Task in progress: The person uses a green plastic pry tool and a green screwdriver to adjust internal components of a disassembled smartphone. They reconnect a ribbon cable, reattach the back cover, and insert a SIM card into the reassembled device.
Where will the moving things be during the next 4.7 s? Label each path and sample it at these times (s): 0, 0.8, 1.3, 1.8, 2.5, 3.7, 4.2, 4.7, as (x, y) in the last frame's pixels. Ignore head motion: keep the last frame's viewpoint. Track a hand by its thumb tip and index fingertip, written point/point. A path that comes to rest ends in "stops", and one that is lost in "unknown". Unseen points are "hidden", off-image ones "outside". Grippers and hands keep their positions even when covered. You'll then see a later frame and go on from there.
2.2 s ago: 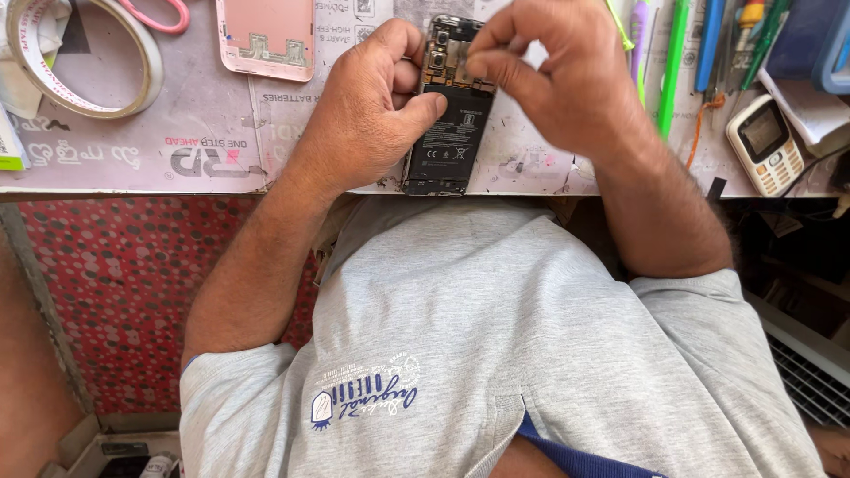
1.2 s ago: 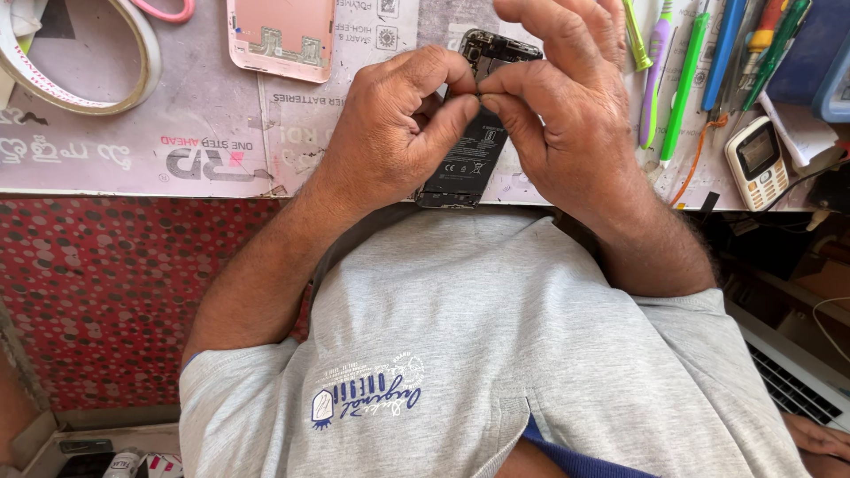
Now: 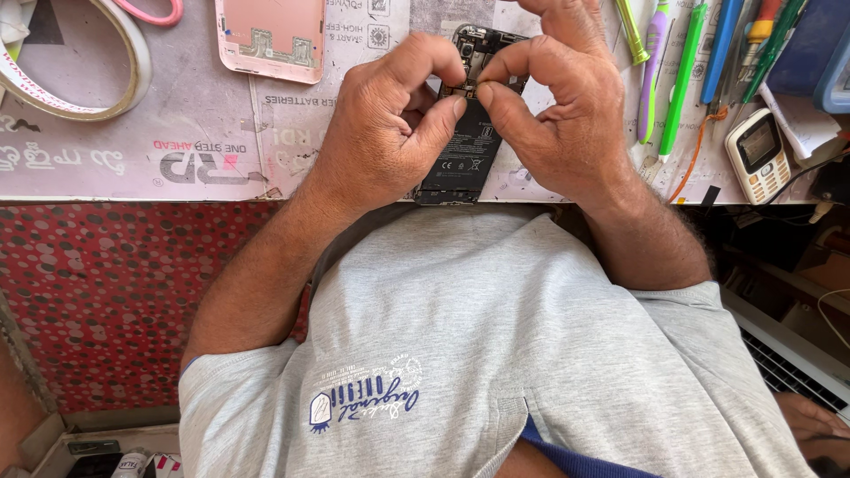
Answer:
left hand: (461, 100)/(454, 78) (448, 95)/(435, 24) (443, 97)/(433, 23) (446, 106)/(434, 24) (451, 103)/(436, 25) (448, 106)/(437, 22) (440, 109)/(434, 25) (446, 105)/(439, 22)
right hand: (479, 93)/(489, 80) (478, 109)/(485, 103) (484, 112)/(488, 109) (479, 106)/(488, 111) (480, 109)/(491, 117) (480, 107)/(491, 112) (481, 111)/(492, 117) (480, 109)/(494, 121)

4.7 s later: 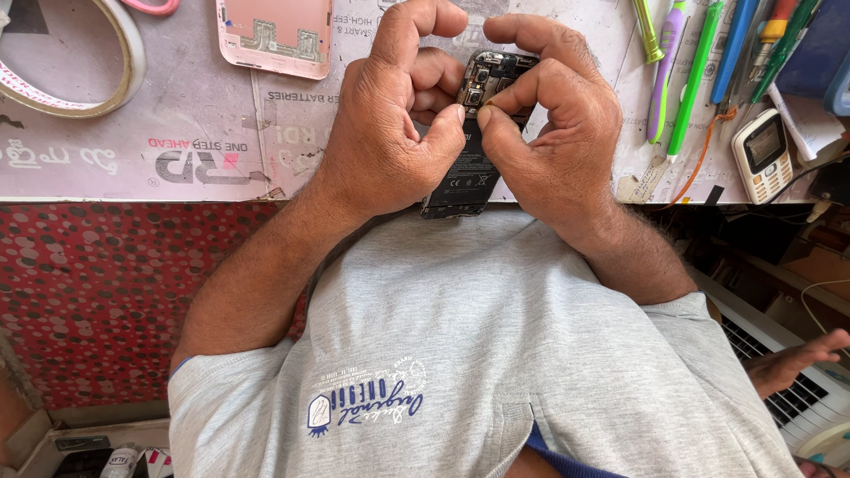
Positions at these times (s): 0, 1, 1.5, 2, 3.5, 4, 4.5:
smartphone body with black screen: (475, 134) (476, 134) (479, 134) (485, 123) (484, 136) (484, 116) (509, 91)
left hand: (458, 103)/(457, 15) (463, 105)/(453, 13) (461, 105)/(450, 18) (450, 100)/(448, 2) (459, 98)/(473, 33) (451, 66)/(463, 12) (492, 78)/(496, 19)
right hand: (492, 107)/(506, 121) (486, 114)/(505, 92) (503, 115)/(529, 51) (505, 101)/(529, 46) (478, 86)/(493, 50) (531, 62)/(532, 18) (559, 22)/(560, 9)

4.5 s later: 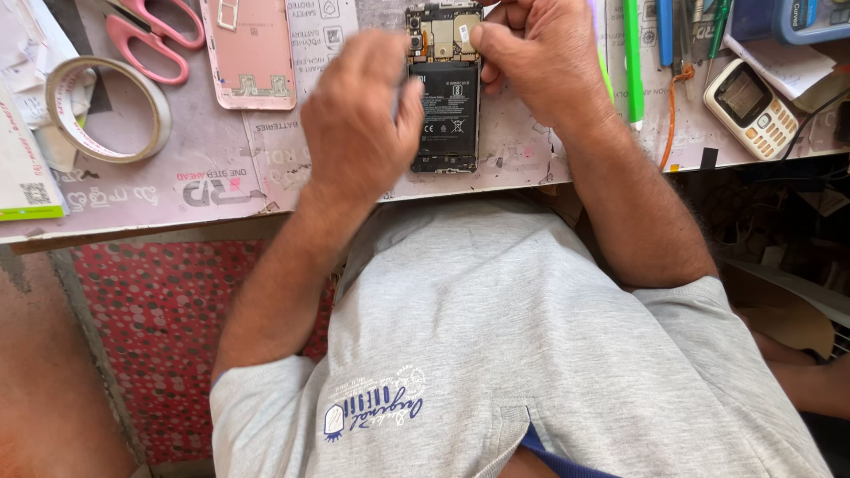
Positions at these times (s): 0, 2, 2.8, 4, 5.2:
pink phone back cover: (250, 40) (250, 40) (235, 18) (201, 14) (527, 31)
SIM card tray: (227, 12) (231, 15) (325, 116) stops
left hand: (422, 79)/(404, 32) (229, 9)/(218, 5) (259, 16)/outside outside (336, 64)/(320, 48)
right hand: (474, 28)/(471, 18) (459, 18)/(481, 3) (460, 18)/(481, 12) (466, 23)/(486, 15) (507, 90)/outside

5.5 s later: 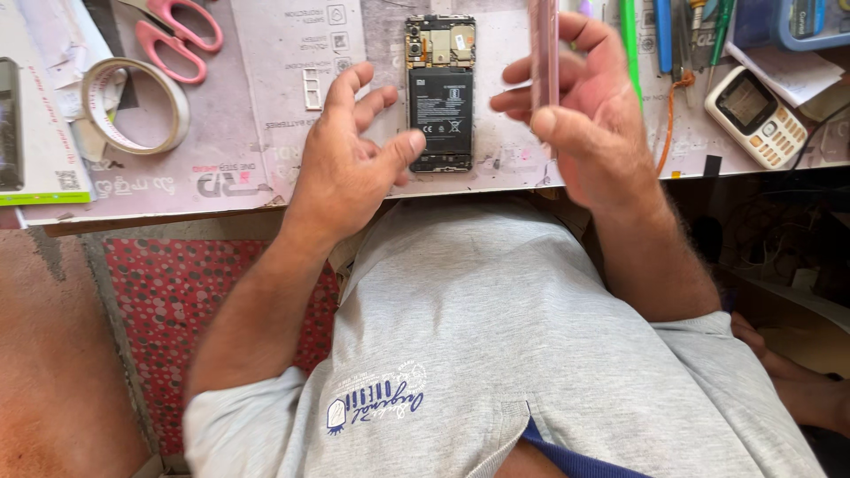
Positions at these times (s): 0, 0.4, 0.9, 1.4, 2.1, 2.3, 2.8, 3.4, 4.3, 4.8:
smartphone body with black screen: (440, 94) (440, 94) (440, 94) (440, 94) (451, 76) (417, 55) (415, 40) (419, 39) (433, 34) (440, 34)
pink phone back cover: (543, 56) (514, 75) (490, 68) (535, 69) (530, 67) (519, 52) (486, 26) (431, 32) stops
left hand: (415, 134)/(363, 65) (431, 108)/(396, 62) (455, 70)/(436, 59) (466, 85)/(429, 28) (455, 56)/(458, 37) (405, 28)/(426, 1) (303, 5)/outside (314, 47)/outside (340, 64)/outside (422, 48)/outside
right hand: (531, 113)/(551, 31) (510, 126)/(529, 33) (477, 138)/(521, 45) (531, 113)/(547, 40) (546, 113)/(524, 43) (519, 140)/(517, 40) (475, 111)/(514, 16) (418, 118)/(459, 16) (414, 126)/(459, 17) (419, 127)/(456, 20)

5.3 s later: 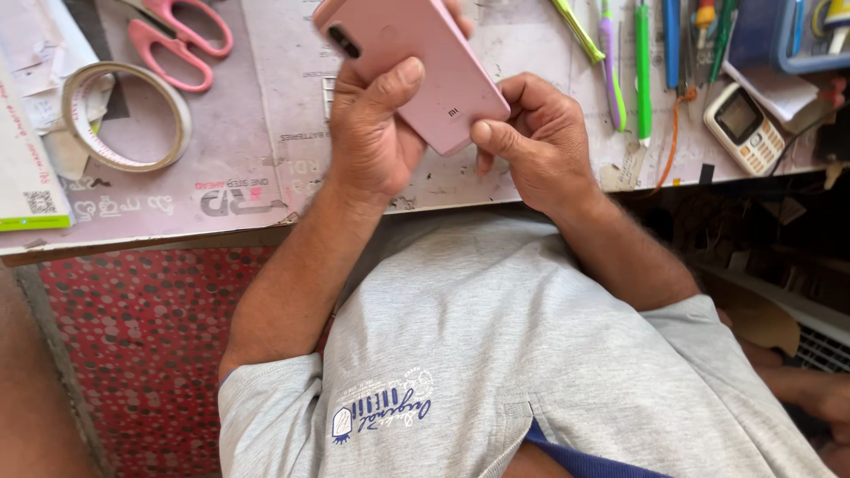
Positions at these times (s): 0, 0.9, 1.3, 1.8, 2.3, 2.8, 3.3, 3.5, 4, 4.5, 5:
smartphone body with black screen: (412, 60) (485, 112) (467, 101) (480, 94) (482, 91) (463, 81) (464, 85) (461, 71) (474, 75) (474, 79) (488, 79)
pink phone back cover: (412, 60) (485, 114) (467, 93) (480, 89) (480, 81) (469, 47) (471, 53) (472, 60) (474, 79) (473, 86) (491, 92)
left hand: (414, 74)/(412, 35) (439, 112)/(429, 78) (406, 66)/(415, 52) (453, 113)/(447, 85) (437, 97)/(434, 72) (439, 67)/(427, 54) (431, 61)/(423, 46) (420, 29)/(418, 21) (414, 92)/(408, 63) (419, 103)/(412, 77) (450, 101)/(445, 78)
right hand: (484, 126)/(482, 109) (545, 111)/(549, 90) (503, 102)/(508, 85) (504, 107)/(512, 87) (512, 100)/(520, 79) (522, 77)/(524, 56) (516, 85)/(528, 52) (503, 110)/(518, 76) (517, 88)/(529, 66) (513, 94)/(528, 70) (512, 98)/(527, 75)

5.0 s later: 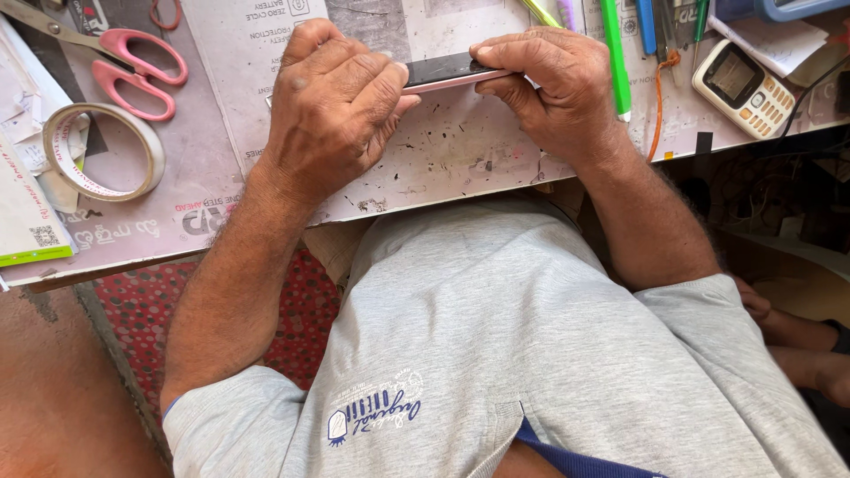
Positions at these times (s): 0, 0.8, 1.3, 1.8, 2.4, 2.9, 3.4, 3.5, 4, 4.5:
smartphone body with black screen: (441, 70) (459, 69) (469, 75) (476, 100) (477, 145) (470, 122) (465, 115) (465, 116) (440, 120) (458, 106)
pink phone back cover: (446, 84) (479, 82) (473, 75) (480, 100) hidden hidden hidden hidden hidden hidden
SIM card tray: hidden (280, 114) (280, 114) (280, 114) (280, 114) (283, 120) (302, 136) (302, 134) (328, 116) (362, 92)
left hand: (405, 98)/(395, 77) (445, 80)/(442, 79) (459, 92)/(449, 77) (479, 110)/(466, 79) (282, 129)/(247, 107) (297, 135)/(268, 126) (291, 139)/(281, 135) (287, 143)/(282, 140) (320, 120)/(304, 130) (348, 100)/(346, 90)
right hand: (472, 86)/(483, 60) (468, 91)/(478, 62) (472, 102)/(486, 57) (461, 115)/(475, 77) (521, 147)/(533, 115) (500, 141)/(513, 97) (488, 138)/(496, 77) (492, 141)/(496, 81) (467, 139)/(486, 116) (480, 118)/(461, 91)

